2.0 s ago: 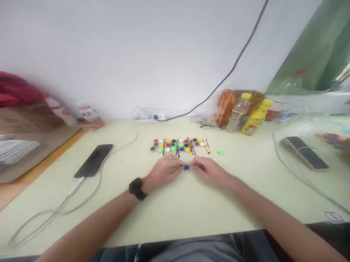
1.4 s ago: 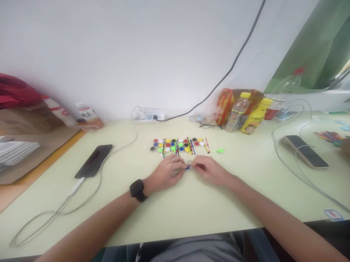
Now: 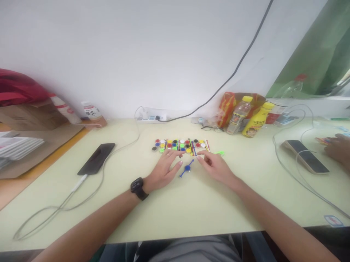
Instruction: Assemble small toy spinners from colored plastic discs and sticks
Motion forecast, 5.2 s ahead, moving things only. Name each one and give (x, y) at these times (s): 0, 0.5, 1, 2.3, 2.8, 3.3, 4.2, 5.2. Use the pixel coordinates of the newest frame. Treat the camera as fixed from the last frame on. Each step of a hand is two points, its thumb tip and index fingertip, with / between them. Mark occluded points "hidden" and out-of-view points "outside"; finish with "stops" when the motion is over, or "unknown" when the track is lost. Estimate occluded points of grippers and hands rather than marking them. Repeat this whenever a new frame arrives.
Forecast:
blue toy spinner: (188, 168) (188, 168) (188, 168) (188, 168) (188, 168) (188, 168) (188, 168) (200, 176)
left hand: (182, 163)/(188, 154) (180, 160)/(186, 154) (180, 159)/(186, 153) (180, 160)/(186, 155) (180, 160)/(186, 154) (183, 166)/(187, 155) (181, 163)/(183, 162) (191, 190)/(198, 182)
right hand: (199, 158)/(196, 156) (202, 151)/(213, 169) (210, 150)/(210, 151) (214, 150)/(215, 152) (213, 152)/(213, 154) (216, 149)/(216, 152) (216, 150)/(214, 146) (214, 153)/(212, 150)

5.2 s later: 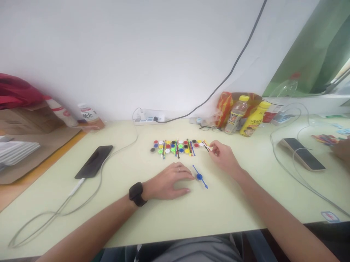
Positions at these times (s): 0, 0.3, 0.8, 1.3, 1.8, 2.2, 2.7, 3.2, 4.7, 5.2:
blue toy spinner: (199, 177) (204, 178) (204, 178) (204, 178) (204, 174) (204, 168) (217, 159) hidden (218, 158) (218, 158)
white plastic disc: (201, 145) (201, 145) (195, 159) (187, 166) (186, 171) stops
white plastic stick: (207, 147) (208, 148) (202, 160) (197, 155) (195, 157) (199, 159) (214, 150) (189, 162) (184, 168) (186, 168)
left hand: (190, 191)/(197, 182) (194, 207)/(206, 187) (186, 172)/(191, 163) (186, 174)/(191, 163) (185, 173)/(189, 171) (185, 174)/(189, 172) (186, 174)/(189, 173) (182, 166)/(184, 155) (186, 171)/(190, 170) (188, 171)/(191, 171)
right hand: (212, 153)/(210, 150) (212, 154)/(210, 150) (209, 161)/(209, 162) (208, 158)/(204, 165) (206, 179)/(198, 169) (208, 170)/(208, 169) (218, 160)/(221, 160) (200, 169)/(195, 173) (192, 168)/(190, 164) (192, 168)/(191, 165)

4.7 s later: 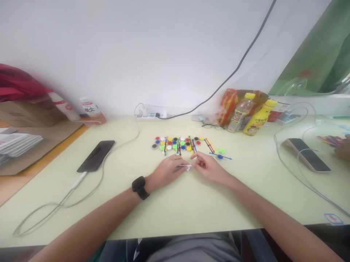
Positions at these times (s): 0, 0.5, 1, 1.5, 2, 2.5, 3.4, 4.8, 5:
left hand: (188, 168)/(191, 167) (190, 168)/(193, 168) (190, 173)/(192, 172) (180, 155)/(182, 151) (180, 155)/(183, 153) (180, 156)/(183, 153) (181, 157)/(183, 154) (181, 157)/(184, 157) (181, 157)/(184, 157)
right hand: (193, 166)/(191, 162) (194, 165)/(193, 162) (194, 165)/(194, 165) (199, 155)/(212, 168) (210, 147)/(211, 150) (209, 153)/(207, 149) stops

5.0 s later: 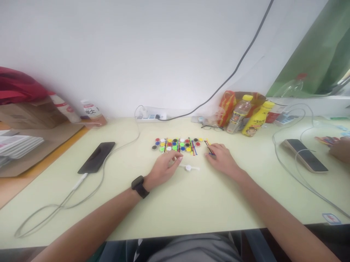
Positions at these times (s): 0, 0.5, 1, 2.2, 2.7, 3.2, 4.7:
red plastic disc: (198, 144) (198, 144) (198, 144) (198, 144) (198, 144) (198, 144) (189, 170)
red plastic stick: hidden hidden hidden (209, 145) (201, 166) (213, 146) (195, 165)
left hand: (181, 158)/(183, 158) (181, 158)/(184, 159) (181, 158)/(184, 159) (193, 179)/(200, 173) (191, 174)/(196, 175) (189, 174)/(194, 169) (190, 175)/(192, 169)
right hand: (208, 155)/(207, 151) (208, 154)/(208, 151) (208, 152)/(207, 150) (213, 146)/(206, 144) (206, 160)/(199, 158) (214, 147)/(209, 148) (207, 163)/(202, 169)

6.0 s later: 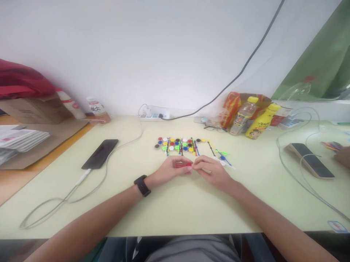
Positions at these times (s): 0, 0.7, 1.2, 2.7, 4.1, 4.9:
white plastic disc: (223, 163) hidden hidden hidden (218, 161) (233, 162)
white plastic stick: (225, 164) hidden hidden hidden (218, 161) (234, 163)
red plastic disc: (189, 164) hidden hidden (182, 155) stops
red plastic stick: (186, 163) (192, 165) (192, 166) (184, 155) stops
left hand: (193, 170)/(194, 166) (188, 170)/(192, 167) (190, 171)/(192, 169) (180, 154)/(185, 152) (178, 150)/(179, 156) (180, 153)/(182, 155)
right hand: (197, 169)/(192, 172) (197, 165)/(197, 169) (198, 165)/(198, 168) (201, 158)/(203, 159) (216, 161)/(218, 151) (225, 153)/(226, 149)

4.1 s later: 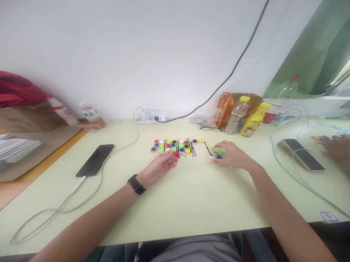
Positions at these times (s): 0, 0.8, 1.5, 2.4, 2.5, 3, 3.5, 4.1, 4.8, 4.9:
blue toy spinner: (219, 156) (223, 156) (227, 155) stops
white plastic disc: (215, 160) (229, 160) (229, 160) (229, 160) (229, 160) hidden hidden hidden hidden hidden
white plastic stick: (215, 160) (230, 161) (231, 161) (231, 161) (231, 161) hidden hidden hidden hidden hidden
red plastic disc: (177, 154) (179, 155) (189, 166) (198, 177) (200, 170) (219, 155) hidden hidden hidden hidden
red plastic stick: (179, 155) (181, 154) (189, 165) (193, 175) (194, 169) (218, 153) hidden hidden hidden hidden
black plastic stick: (208, 149) (208, 149) (208, 149) (208, 149) (208, 149) (208, 149) (208, 149) (202, 159) (205, 164) (204, 164)
left hand: (174, 151)/(176, 157) (177, 155)/(179, 156) (187, 172)/(186, 168) (189, 173)/(188, 175) (188, 173)/(188, 174) (189, 174)/(188, 175) stops
right hand: (213, 160)/(215, 151) (221, 152)/(222, 148) (192, 165)/(193, 171) (197, 183)/(200, 181) (201, 176)/(203, 176) (220, 158)/(221, 159) (210, 157)/(206, 153) (209, 159)/(203, 162) (207, 165)/(212, 164) (207, 166)/(210, 166)

